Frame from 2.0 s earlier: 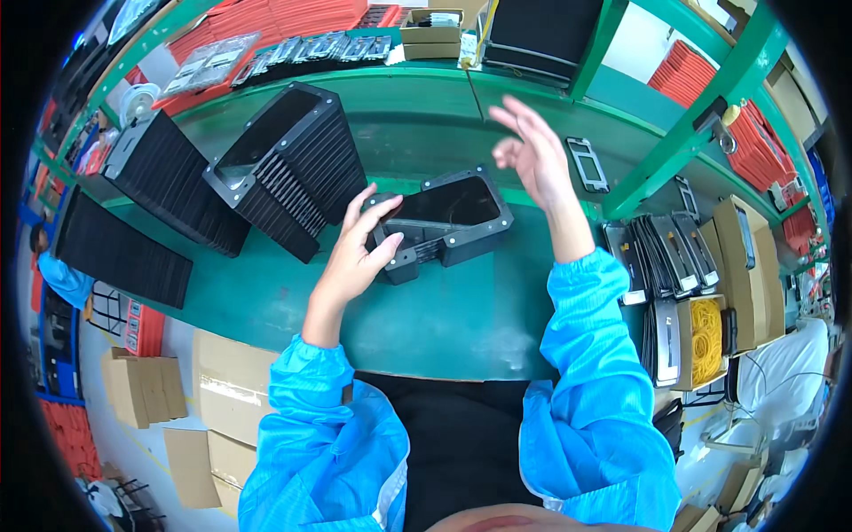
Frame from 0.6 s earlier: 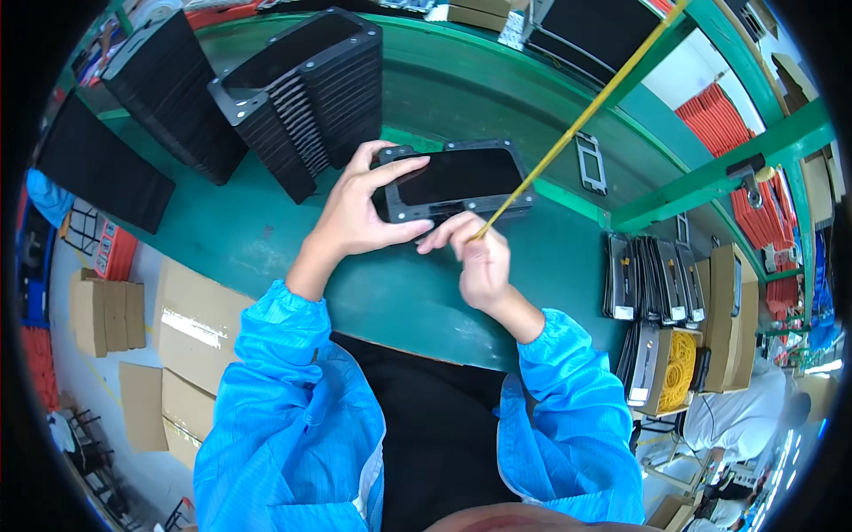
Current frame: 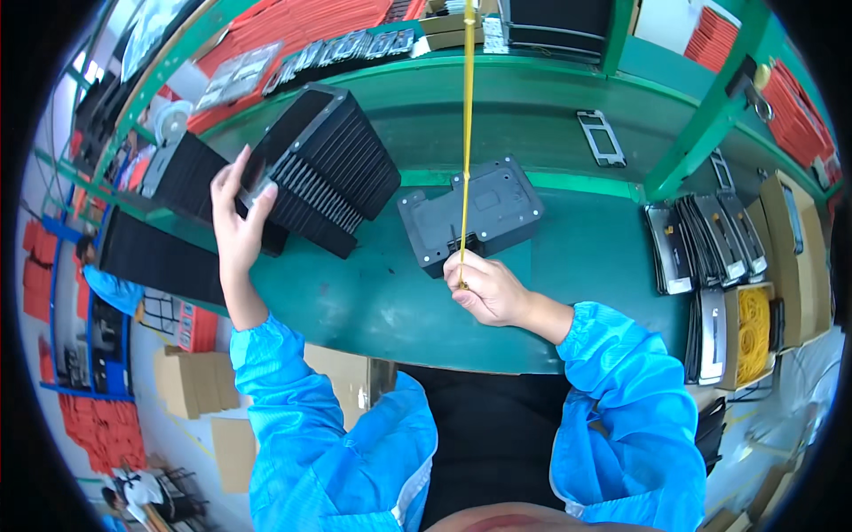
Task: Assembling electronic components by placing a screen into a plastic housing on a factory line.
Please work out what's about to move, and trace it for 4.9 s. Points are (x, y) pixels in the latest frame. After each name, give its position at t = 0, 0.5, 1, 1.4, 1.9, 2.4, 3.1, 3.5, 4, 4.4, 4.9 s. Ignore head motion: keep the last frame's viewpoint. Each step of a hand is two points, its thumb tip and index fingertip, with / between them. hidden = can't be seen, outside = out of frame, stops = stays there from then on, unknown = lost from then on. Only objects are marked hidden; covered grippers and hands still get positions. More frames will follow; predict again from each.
black plastic tray: (471, 210) (471, 210) (471, 210) (471, 210) (471, 214) (479, 217) (474, 220) (475, 217) (503, 195) stops
silver metal phone frame: (602, 138) (602, 138) (602, 138) (602, 138) (569, 124) (549, 142) (466, 212) (471, 210) (496, 190) stops
phone screen with silver back: (668, 247) (668, 247) (668, 247) (668, 247) (668, 247) (668, 247) (668, 247) (668, 247) (660, 236) (651, 232) (495, 214)
metal pick on yellow elastic cord: (462, 266) (480, 251) (458, 265) (514, 137) (507, 145) (500, 153) stops
left hand: (275, 193)/(251, 151) (595, 426)/(630, 394) (530, 485)/(559, 457) (369, 177)/(397, 173) (387, 170)/(434, 189) (395, 168)/(443, 190) (438, 205)/(439, 177) (432, 195)/(433, 170) (423, 160)/(434, 153) (535, 294)/(545, 247) (447, 211)/(524, 210)
right hand: (451, 295)/(460, 289) (463, 281)/(468, 279) (452, 286)/(462, 284) (523, 126)/(510, 134) (561, 132)/(565, 134) (568, 138)/(577, 138) (493, 207)/(506, 208) (512, 202)/(520, 200) (664, 260)/(669, 240) (647, 258)/(650, 236) (519, 239)/(502, 223)

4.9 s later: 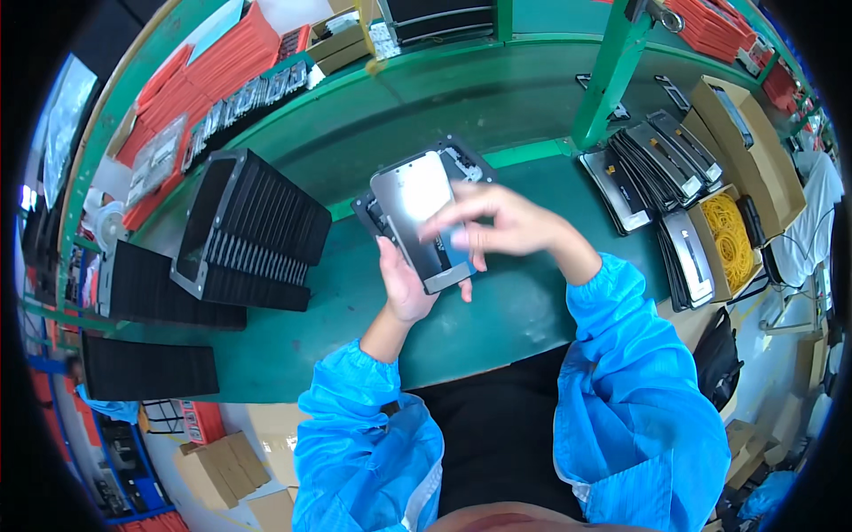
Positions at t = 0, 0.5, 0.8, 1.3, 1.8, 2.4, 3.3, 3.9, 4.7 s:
black plastic tray: (423, 193) (422, 197) (415, 219) (424, 228) (424, 224) (420, 217) (412, 223) (420, 220) (409, 221)
phone screen with silver back: (422, 221) (306, 185) (365, 196) (419, 193) (423, 203) (415, 209) (406, 214) (410, 214) (403, 216)
metal pick on yellow elastic cord: (412, 155) (412, 155) (412, 155) (412, 155) (412, 155) (412, 155) (412, 155) (412, 155) (440, 266)
left hand: (375, 236)/(452, 205) (301, 224)/(326, 179) (364, 229)/(342, 190) (424, 224)/(396, 176) (422, 235)/(391, 184) (414, 239)/(384, 190) (377, 260)/(363, 219) (385, 259)/(368, 213) (405, 275)/(378, 218)
right hand: (455, 236)/(433, 226) (481, 137)/(457, 121) (468, 155)/(437, 146) (459, 156)/(426, 149) (454, 185)/(429, 149) (452, 196)/(430, 150) (465, 198)/(435, 167) (506, 136)/(478, 115) (425, 287)/(446, 289)

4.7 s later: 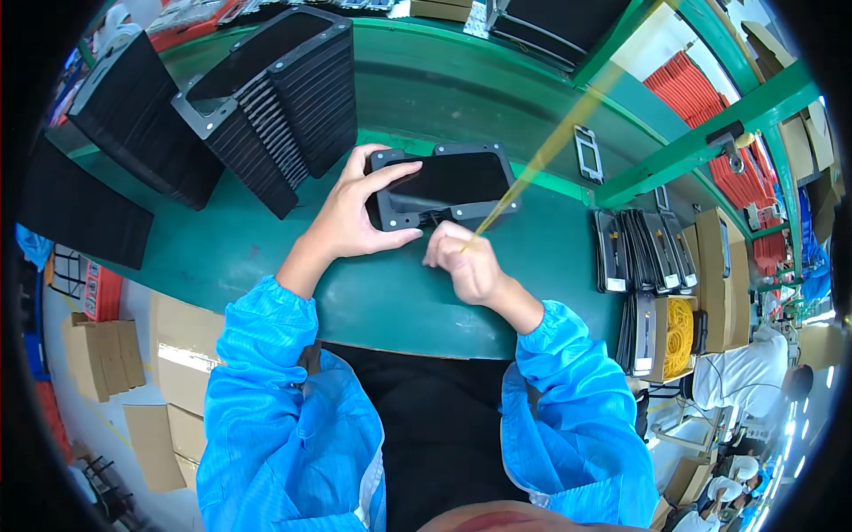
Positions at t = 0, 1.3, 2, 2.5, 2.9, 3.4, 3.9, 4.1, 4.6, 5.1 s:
black plastic tray: (442, 188) (261, 51) stops
silver metal phone frame: (587, 153) (587, 153) (518, 146) (537, 148) (440, 191) (444, 187) (465, 189) stops
phone screen with silver back: (445, 181) (261, 45) stops
phone screen with silver back: (610, 251) (610, 251) (610, 251) (610, 251) (610, 251) (610, 251) (609, 249) (608, 251) (615, 252) (469, 252)
metal pick on yellow elastic cord: (455, 243) (562, 114) (524, 112) stops
left hand: (410, 236)/(418, 169) (384, 158)/(395, 148) (361, 135)/(401, 164) (376, 135)/(411, 160) (388, 153)/(406, 146) (407, 196)/(404, 134) (378, 157)/(393, 138) (373, 153)/(390, 138) (349, 211)/(347, 169) (422, 261)/(453, 243)
right hand: (443, 256)/(447, 268) (551, 109)/(531, 123) (534, 140)/(543, 133) (557, 151)/(563, 156) (473, 187)/(485, 182) (466, 200)/(471, 193) (593, 277)/(608, 262) (593, 291)/(609, 274) (601, 279)/(611, 264) (464, 323)/(470, 276)

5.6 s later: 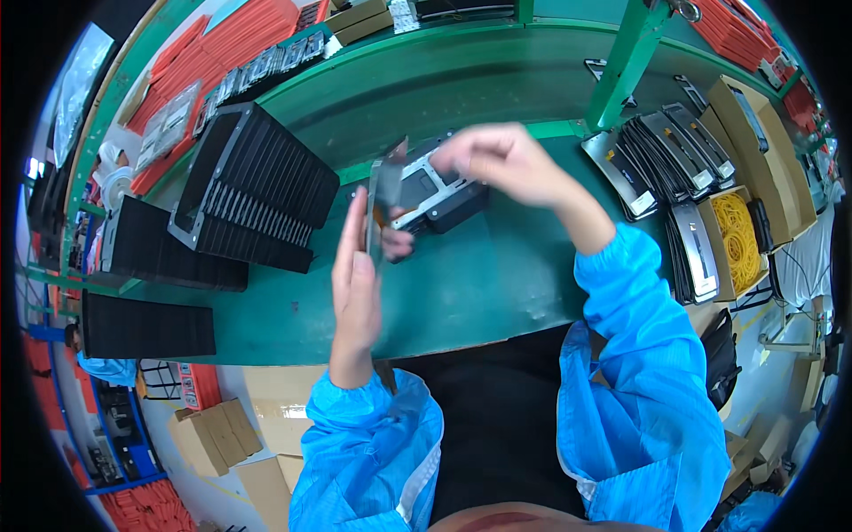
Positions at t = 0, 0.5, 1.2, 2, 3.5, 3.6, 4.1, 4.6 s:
black plastic tray: (429, 193) (429, 193) (432, 186) (435, 185) (421, 195) (420, 193) (391, 206) (410, 190)
phone screen with silver back: (383, 206) (433, 163) (429, 175) (429, 174) (418, 184) (418, 183) (390, 196) (413, 185)
left hand: (362, 249)/(373, 195) (411, 201)/(389, 142) (420, 213)/(395, 148) (420, 218)/(396, 155) (381, 244)/(364, 196) (385, 240)/(365, 196) (379, 238)/(367, 200) (367, 233)/(360, 191)
right hand: (462, 167)/(439, 159) (475, 121)/(445, 119) (459, 170)/(440, 127) (460, 173)/(441, 128) (465, 154)/(442, 126) (455, 125)/(433, 99) (478, 68)/(372, 116) (519, 18)/(482, 6)

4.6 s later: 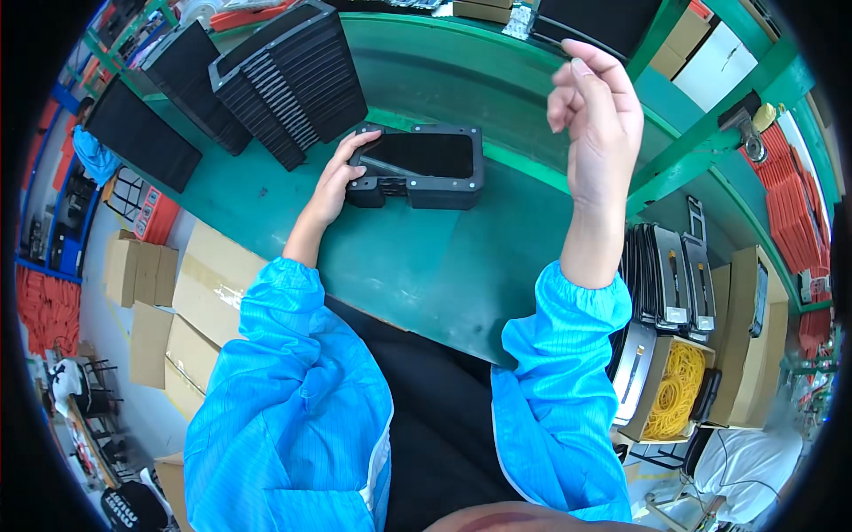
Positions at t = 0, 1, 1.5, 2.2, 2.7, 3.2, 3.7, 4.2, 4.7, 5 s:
black plastic tray: (415, 160) (406, 162) (406, 158) (420, 159) (415, 161) (419, 154) (262, 40) stops
black plastic tray: hidden hidden hidden hidden hidden hidden (410, 165) (410, 165) (423, 174) (431, 172)
silver metal phone frame: (583, 134) (583, 134) (583, 134) (583, 134) (583, 134) (583, 134) (583, 134) (583, 134) (540, 124) (561, 113)
phone screen with silver back: (417, 154) (406, 155) (406, 151) (421, 155) (418, 154) (420, 147) (267, 31) stops
metal pick on yellow elastic cord: hidden (499, 185) (495, 167) (372, 206) (373, 215) (396, 204) (399, 195) (466, 113) (465, 74) (463, 50)
left hand: (357, 171)/(376, 134) (358, 173)/(380, 135) (356, 172)/(381, 142) (361, 170)/(385, 141) (358, 171)/(382, 139) (381, 189)/(391, 135) (242, 96)/(226, 56) (346, 161)/(354, 118) (381, 150)/(398, 121) (388, 138)/(406, 113)
right hand: (581, 59)/(560, 36) (633, 245)/(414, 151) (442, 157)/(418, 137) (346, 235)/(372, 220) (359, 233)/(381, 225) (386, 206)/(396, 208) (387, 215)/(398, 212) (452, 117)/(458, 116) (549, 124)/(550, 116) (580, 125)/(586, 126)

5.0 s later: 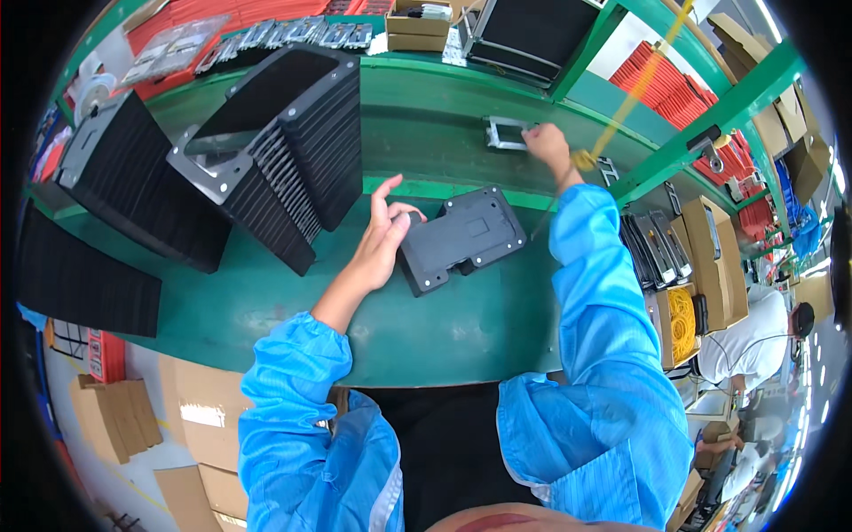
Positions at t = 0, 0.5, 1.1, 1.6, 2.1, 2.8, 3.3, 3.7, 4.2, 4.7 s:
black plastic tray: (461, 237) (440, 237) (447, 221) (470, 224) (470, 224) (470, 224) (451, 212) (459, 215) stops
silver metal phone frame: (511, 134) (449, 236) (458, 219) (466, 219) (466, 219) (466, 219) (466, 219) (466, 219) hidden hidden
phone screen with silver back: (604, 259) (604, 259) (604, 259) (587, 227) (482, 212) (478, 213) (450, 189) (461, 191) (457, 199) (456, 198)
left hand: (406, 214)/(398, 179) (406, 233)/(382, 185) (404, 208)/(376, 149) (502, 287)/(510, 274) (483, 244)/(480, 200) (433, 207)/(474, 198) (431, 215)/(410, 145) (444, 211)/(431, 140) (443, 217)/(438, 146) (441, 223)/(431, 154)
right hand: (526, 139)/(530, 138) (462, 227)/(474, 228) (539, 203)/(541, 199) (584, 245)/(588, 227) (486, 241)/(486, 223) (509, 248)/(483, 233) (506, 169)/(481, 149) (500, 169)/(478, 147) (482, 191)/(474, 151) (479, 204)/(472, 155)

